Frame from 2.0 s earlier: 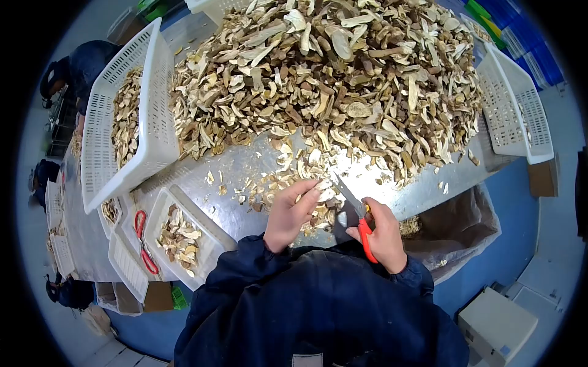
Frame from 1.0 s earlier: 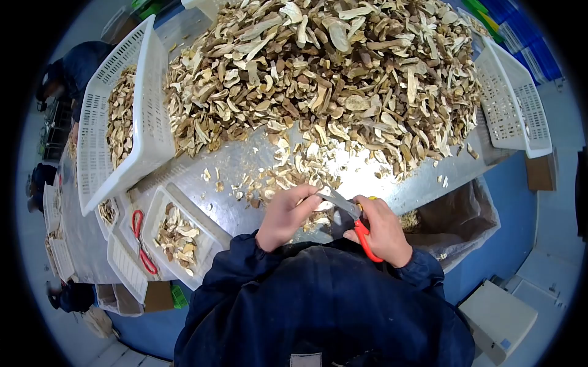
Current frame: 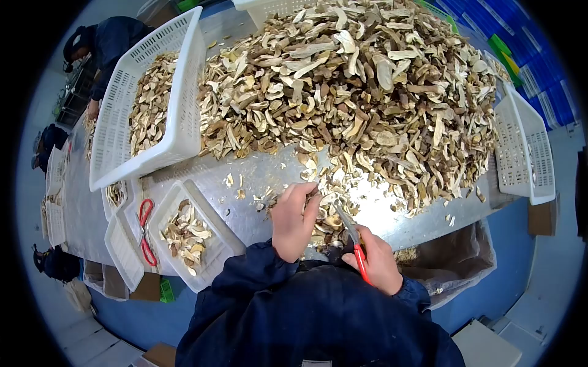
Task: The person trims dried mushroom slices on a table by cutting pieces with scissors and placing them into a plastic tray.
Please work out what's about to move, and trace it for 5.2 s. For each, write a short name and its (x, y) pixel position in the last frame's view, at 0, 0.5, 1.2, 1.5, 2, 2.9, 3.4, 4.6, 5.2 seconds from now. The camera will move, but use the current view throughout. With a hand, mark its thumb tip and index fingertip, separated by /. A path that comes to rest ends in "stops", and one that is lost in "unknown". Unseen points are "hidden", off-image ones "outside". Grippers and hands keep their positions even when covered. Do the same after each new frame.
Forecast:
scissors with red and yellow handles: (355, 240) (345, 230) (332, 219) (327, 223) (339, 228) (346, 224) (354, 220) (363, 218) (371, 215)
small dried mushroom slice: (322, 188) (312, 191) (255, 190) (285, 193) (315, 205) (320, 212) (336, 220) hidden hidden
left hand: (316, 198)/(312, 187) (315, 199)/(313, 183) (258, 198)/(264, 197) (282, 204)/(285, 202) (310, 212)/(320, 197) (313, 218)/(323, 205) (330, 236)/(339, 221) (344, 235)/(344, 228) (343, 227)/(348, 216)
right hand: (343, 258)/(357, 231) (335, 247)/(344, 233) (320, 237)/(328, 218) (324, 229)/(322, 219) (337, 230)/(338, 222) (337, 226)/(342, 201) (341, 221)/(346, 205) (354, 220)/(360, 202) (354, 221)/(363, 201)

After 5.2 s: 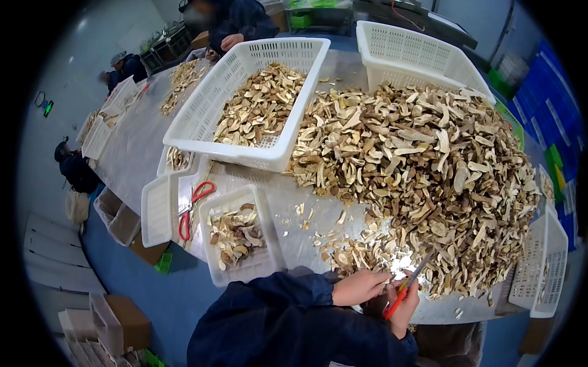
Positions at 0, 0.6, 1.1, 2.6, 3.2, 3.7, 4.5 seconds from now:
scissors with red and yellow handles: (406, 285) (406, 290) (419, 302) (398, 294) (403, 292) (388, 293) (413, 297)
narrow pale mushroom slice: hidden hidden hidden (367, 219) (361, 217) (378, 266) (337, 220)
left hand: (382, 286)/(389, 280) (364, 278)/(375, 267) (285, 229)/(281, 211) (371, 225)/(366, 219) (354, 226)/(360, 226) (379, 263)/(380, 266) (349, 201)/(354, 202)
right hand: (390, 285)/(404, 272) (393, 286)/(404, 273) (410, 296)/(422, 287) (392, 291)/(409, 282) (392, 288)/(409, 276) (373, 303)/(396, 280) (401, 300)/(411, 293)

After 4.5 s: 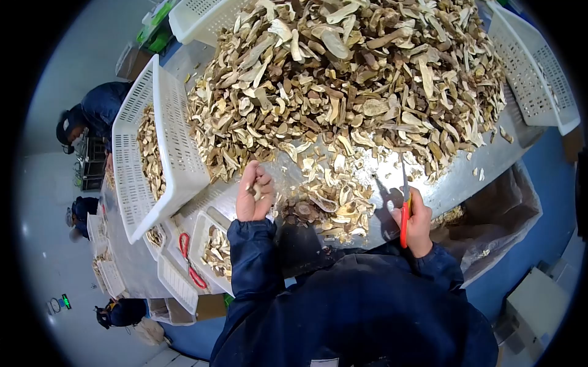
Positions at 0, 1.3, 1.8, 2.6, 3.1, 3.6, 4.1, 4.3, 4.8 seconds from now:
scissors with red and yellow handles: (405, 197) (378, 214) (369, 234) (400, 212) (399, 209) (400, 208) (401, 209) (392, 214) (375, 232)
small white mushroom slice: hidden (326, 178) (310, 218) hidden hidden hidden hidden hidden hidden
short cream mushroom slice: hidden hidden hidden hidden (306, 179) (285, 194) (327, 189) (324, 189) (337, 203)
left hand: (251, 166)/(259, 161) (323, 191)/(326, 187) (309, 217)/(316, 215) (311, 169)/(309, 163) (304, 183)/(304, 175) (290, 179)/(294, 177) (321, 185)/(326, 180) (314, 186)/(319, 181) (332, 208)/(334, 198)
right hand: (393, 209)/(401, 194) (368, 232)/(382, 198) (361, 248)/(373, 228) (397, 215)/(389, 223) (395, 211)/(387, 219) (398, 209)/(387, 217) (397, 210)/(388, 218) (382, 229)/(389, 217) (363, 252)/(370, 217)

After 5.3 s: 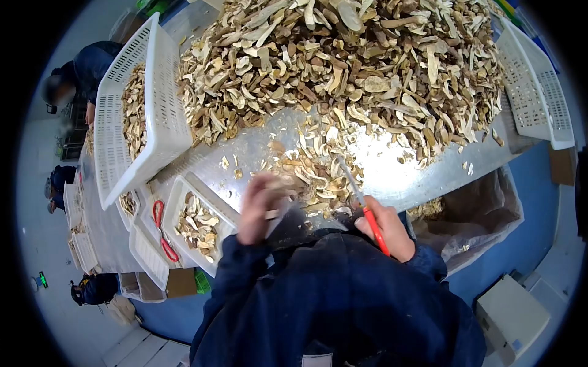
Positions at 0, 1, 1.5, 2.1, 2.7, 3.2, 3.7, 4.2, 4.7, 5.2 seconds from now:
scissors with red and yellow handles: (365, 206) (395, 187) (396, 186) (396, 184) (365, 196) (350, 186) (336, 198) (338, 197) (344, 195) (350, 193)
curved cream mushroom slice: (358, 115) (358, 115) (358, 115) (364, 118) (313, 130) (315, 139) (303, 139) stops
left hand: (274, 188)/(276, 178) (307, 157)/(320, 154) (336, 129)/(345, 117) (359, 125)/(360, 112) (298, 125)/(305, 120) (314, 153)/(315, 130) (295, 159)/(300, 140) (299, 157)/(306, 137) (296, 156)/(292, 127) (303, 159)/(300, 129)
right hand: (354, 222)/(361, 207) (383, 195)/(394, 191) (384, 195)/(395, 189) (384, 195)/(395, 187) (353, 217)/(364, 189) (335, 204)/(354, 186) (330, 214)/(348, 194) (327, 208)/(351, 196) (329, 210)/(352, 196) (333, 206)/(356, 190)

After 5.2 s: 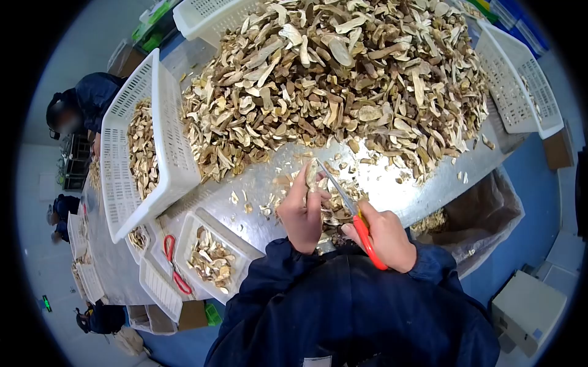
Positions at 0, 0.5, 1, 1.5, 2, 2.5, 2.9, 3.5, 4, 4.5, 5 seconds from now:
scissors with red and yellow handles: (356, 217) (355, 219) (357, 218) (353, 225) (388, 198) (384, 200) (383, 198) (381, 195) (382, 195) (381, 196) (377, 198)
curved cream mushroom slice: (311, 174) (305, 170) (302, 172) (320, 197) (197, 238) hidden hidden hidden hidden hidden hidden
brown-edged mushroom pieces: hidden hidden hidden hidden hidden hidden hidden hidden (247, 194) (245, 197) (262, 197)
left hand: (310, 190)/(305, 163) (303, 189)/(298, 160) (302, 188)/(304, 171) (323, 209)/(330, 205) (211, 254)/(203, 243) (231, 162)/(210, 146) (246, 201)/(246, 184) (249, 193)/(243, 192) (253, 197)/(246, 186) (234, 192)/(242, 181) (266, 203)/(265, 174)
right hand: (342, 230)/(360, 214) (341, 234)/(360, 220) (342, 234)/(360, 211) (344, 243)/(353, 218) (377, 207)/(384, 199) (372, 208)/(381, 201) (372, 207)/(381, 201) (372, 208)/(380, 198) (373, 207)/(380, 200) (372, 209)/(380, 200) (368, 212)/(380, 200)

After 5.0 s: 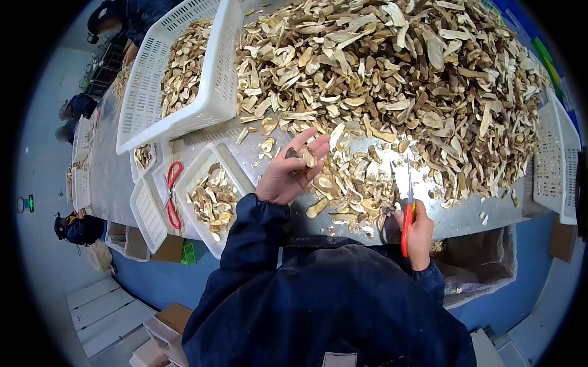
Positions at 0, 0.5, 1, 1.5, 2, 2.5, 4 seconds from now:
scissors with red and yellow handles: (409, 203) (407, 203) (408, 202) (407, 202) (409, 201) (409, 201) (403, 222)
thin pale mushroom strip: (243, 135) (243, 135) (242, 140) (242, 145) (198, 171) hidden hidden
left hand: (307, 163)/(314, 133) (265, 164)/(274, 165) (261, 133)/(255, 129) (243, 127)/(246, 125) (205, 167)/(205, 166) (244, 137)/(239, 129) (333, 148)/(336, 143)
right hand: (396, 212)/(409, 206) (395, 213)/(408, 205) (396, 212)/(409, 205) (394, 211)/(410, 200) (396, 211)/(411, 202) (397, 210)/(414, 199) (385, 233)/(401, 205)

